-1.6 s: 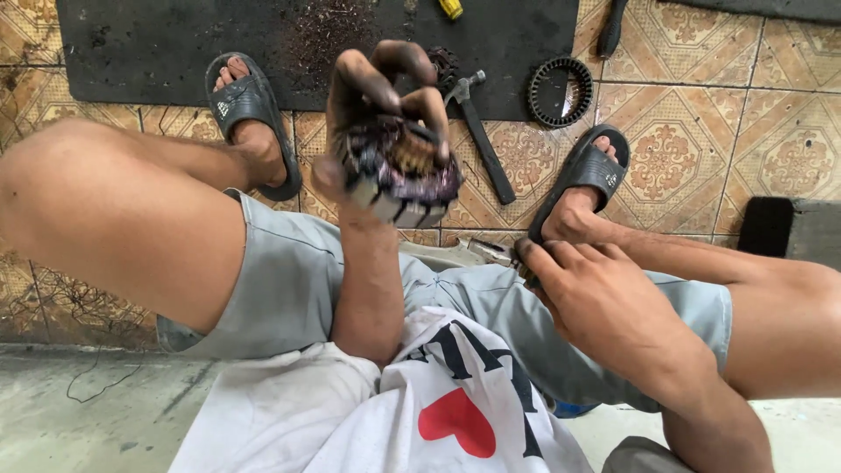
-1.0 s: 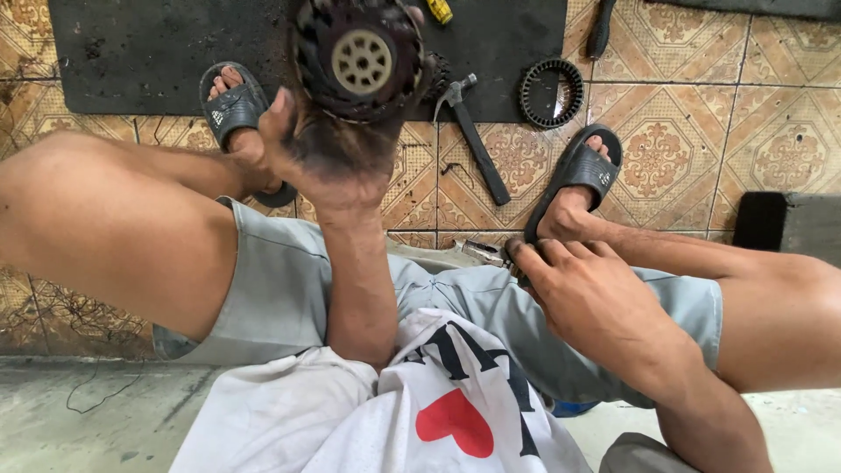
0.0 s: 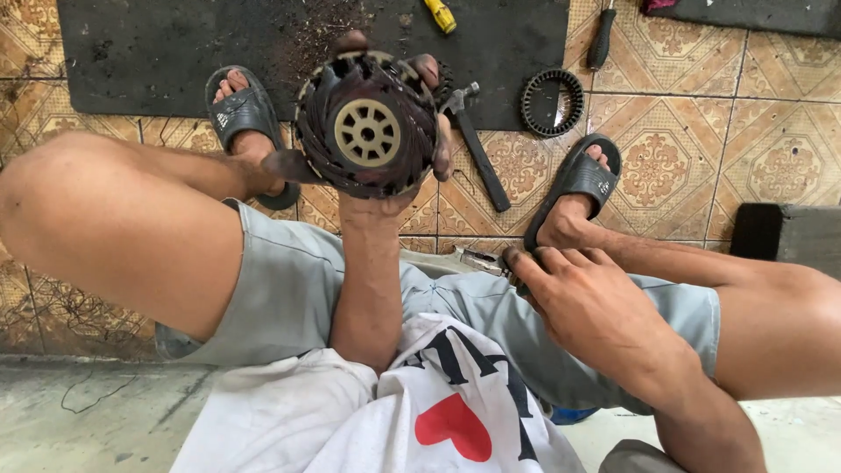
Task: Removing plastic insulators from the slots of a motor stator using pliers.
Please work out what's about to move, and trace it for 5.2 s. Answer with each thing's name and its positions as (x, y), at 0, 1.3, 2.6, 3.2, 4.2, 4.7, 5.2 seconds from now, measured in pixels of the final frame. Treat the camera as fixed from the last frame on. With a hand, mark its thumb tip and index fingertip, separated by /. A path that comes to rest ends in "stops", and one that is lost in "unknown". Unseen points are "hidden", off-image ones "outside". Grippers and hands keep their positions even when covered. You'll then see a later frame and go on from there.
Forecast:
round motor stator with copper windings: (367, 126) (377, 151) (424, 146) (428, 145) (469, 153) (476, 144) (478, 152)
pliers with yellow and green handles: (502, 267) (505, 269) (591, 157) (647, 148) (611, 176) (652, 147) (662, 144)
left hand: (306, 148)/(399, 39) (276, 145)/(391, 55) (318, 123)/(451, 65) (324, 109)/(466, 73) (343, 144)/(507, 75) (355, 128)/(520, 141) (364, 111)/(501, 108)
right hand: (547, 298)/(513, 255) (545, 301)/(517, 255) (533, 210)/(589, 125) (584, 224)/(603, 131) (548, 202)/(570, 142) (577, 197)/(605, 119) (588, 176)/(613, 111)

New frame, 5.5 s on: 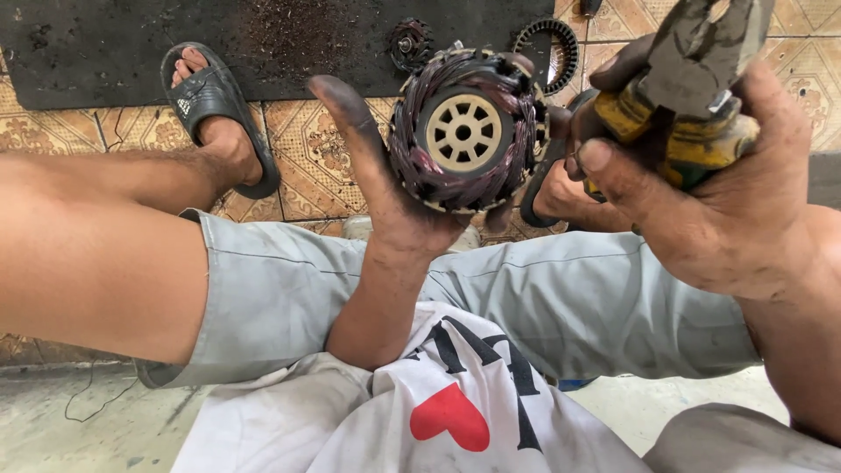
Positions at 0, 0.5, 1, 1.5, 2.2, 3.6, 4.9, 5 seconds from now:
round motor stator with copper windings: (467, 130) (445, 155) (434, 145) (517, 104) (524, 101) (535, 73) (499, 112) (499, 117)
pliers with yellow and green handles: (677, 112) (656, 127) (654, 125) (682, 98) (769, 72) (794, 91) (529, 271) (511, 278)
left hand: (322, 93)/(483, 71) (356, 174)/(447, 79) (356, 200)/(428, 54) (488, 79)/(483, 43) (518, 104)/(515, 48) (545, 94)/outside (477, 100)/(474, 47) (468, 94)/(480, 50)
right hand: (589, 154)/(620, 69) (587, 153)/(614, 93) (579, 163)/(620, 114) (602, 137)/(623, 85) (672, 106)/(697, 45) (674, 121)/(722, 60) (522, 252)/(498, 224) (511, 257)/(481, 226)

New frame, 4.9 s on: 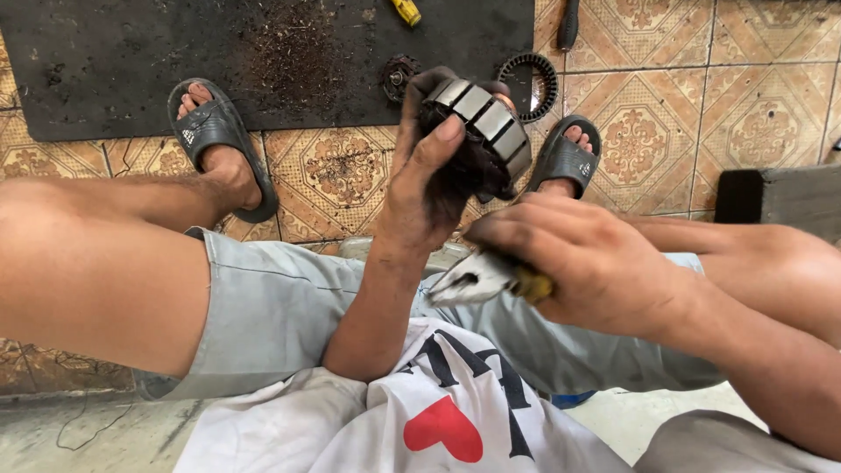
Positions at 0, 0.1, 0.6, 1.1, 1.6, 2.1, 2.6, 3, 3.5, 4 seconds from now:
round motor stator with copper windings: (474, 137) (476, 140) (467, 135) (407, 116) (426, 132) (441, 151) (450, 157) (444, 155) (438, 165) (417, 139)
pliers with yellow and green handles: (506, 277) (489, 284) (485, 283) (747, 89) (586, 123) (591, 149) (582, 185) (588, 183) (598, 189) (607, 179)
left hand: (454, 127)/(450, 81) (446, 121)/(457, 83) (438, 119)/(445, 80) (401, 147)/(363, 95) (453, 165)/(383, 131) (481, 191)/(395, 173) (481, 198)/(402, 174) (475, 195)/(395, 173) (468, 209)/(386, 183) (383, 181)/(353, 122)
right hand: (499, 260)/(477, 235) (488, 265)/(460, 237) (492, 263)/(466, 226) (694, 94)/(661, 40) (507, 140)/(534, 89) (511, 169)/(538, 116) (507, 177)/(540, 132) (503, 174)/(536, 127) (506, 179)/(546, 143) (511, 183)/(556, 135)

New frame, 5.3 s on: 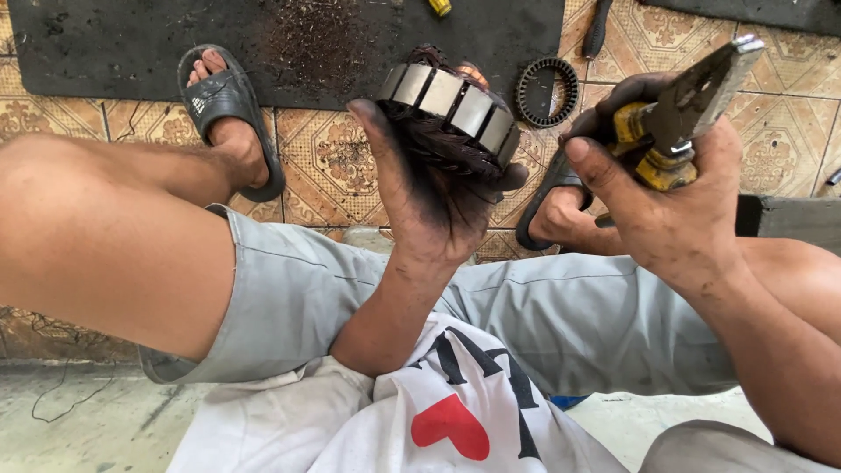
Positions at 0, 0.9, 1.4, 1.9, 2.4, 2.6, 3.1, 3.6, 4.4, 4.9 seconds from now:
round motor stator with copper windings: (449, 118) (208, 124) (155, 141) (294, 98) (437, 92) (450, 96) (468, 117) (469, 154) (476, 156) (477, 158)
pliers with yellow and green handles: (664, 134) (572, 100) (578, 119) (584, 135) (588, 150) (619, 136) (596, 187) (559, 223) (564, 237) (571, 237)
left hand: (361, 112)/(445, 67) (143, 169)/(169, 89) (62, 177)/(83, 99) (200, 92)/(274, 71) (351, 75)/(457, 65) (416, 79)/(470, 83) (416, 76)/(498, 66) (423, 143)/(472, 124) (473, 190)/(506, 108) (484, 195)/(504, 107)
right hand: (573, 141)/(608, 109) (523, 115)/(554, 84) unknown

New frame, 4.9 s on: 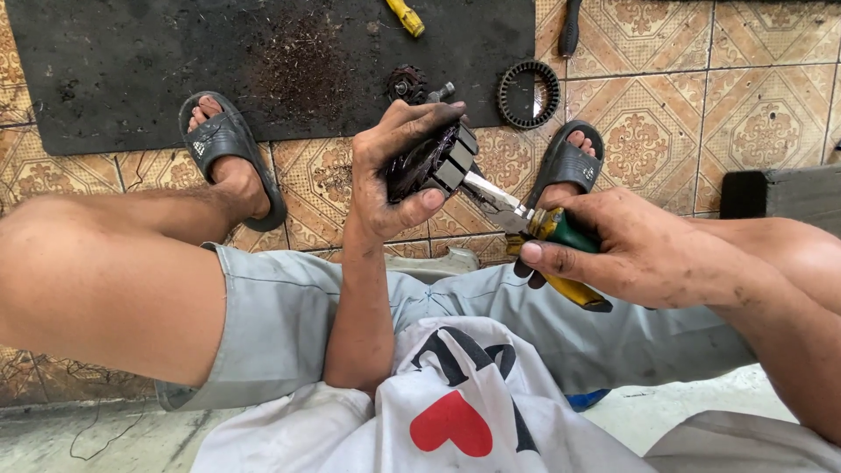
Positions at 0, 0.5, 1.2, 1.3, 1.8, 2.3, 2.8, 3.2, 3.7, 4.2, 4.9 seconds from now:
round motor stator with copper windings: (432, 160) (442, 155) (438, 163) (451, 157) (440, 155) (447, 160) (445, 163) (431, 165) (444, 173) (456, 145) (423, 119)
pliers with yellow and green handles: (539, 226) (539, 218) (515, 226) (515, 233) (535, 207) (540, 210) (550, 219) (566, 197) (545, 218) (566, 175) (554, 218)
left hand: (440, 194)/(454, 110) (447, 183)/(459, 108) (426, 142)/(469, 126) (421, 140)/(469, 134) (413, 136)/(465, 124) (431, 153)/(475, 125) (435, 168)/(466, 127) (403, 166)/(450, 128) (418, 175)/(456, 139) (424, 162)/(452, 112) (456, 127)/(426, 112)
right hand: (524, 255)/(538, 268) (515, 249)/(544, 223) (519, 249)/(552, 227) (520, 249)/(540, 229) (518, 236)/(542, 211) (530, 244)/(556, 222) (533, 246)/(546, 222) (546, 231)/(554, 206) (537, 251)/(555, 231) (546, 202)/(557, 186) (553, 253)/(557, 231)

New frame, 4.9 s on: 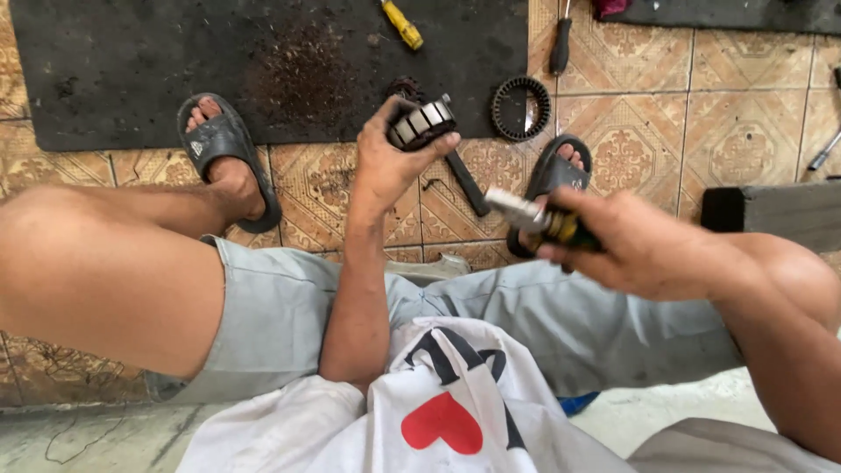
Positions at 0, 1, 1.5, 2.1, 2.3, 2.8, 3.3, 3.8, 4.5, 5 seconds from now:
round motor stator with copper windings: (422, 126) (420, 113) (447, 114) (399, 102) (385, 94) (453, 162) (441, 127) (483, 206) (454, 125) (424, 120)
pliers with yellow and green handles: (545, 222) (717, 118) (784, 118) (675, 158) (699, 122) (792, 109) (776, 126) (738, 119) (796, 148) (661, 214)
left hand: (454, 135)/(425, 120) (404, 100)/(419, 87) (432, 120)/(440, 89) (364, 93)/(391, 75) (345, 101)/(375, 67) (448, 199)/(438, 138) (426, 137)/(429, 104) (483, 236)/(502, 204) (479, 138)/(440, 106) (431, 137)/(423, 104)
right hand: (544, 256)/(548, 235) (689, 131)/(700, 103) (818, 77)/(756, 98) (657, 181)/(667, 146) (678, 139)/(678, 111) (828, 69)/(787, 63) (820, 83)/(765, 96) (782, 68)/(718, 88) outside/(810, 98) (632, 250)/(637, 199)

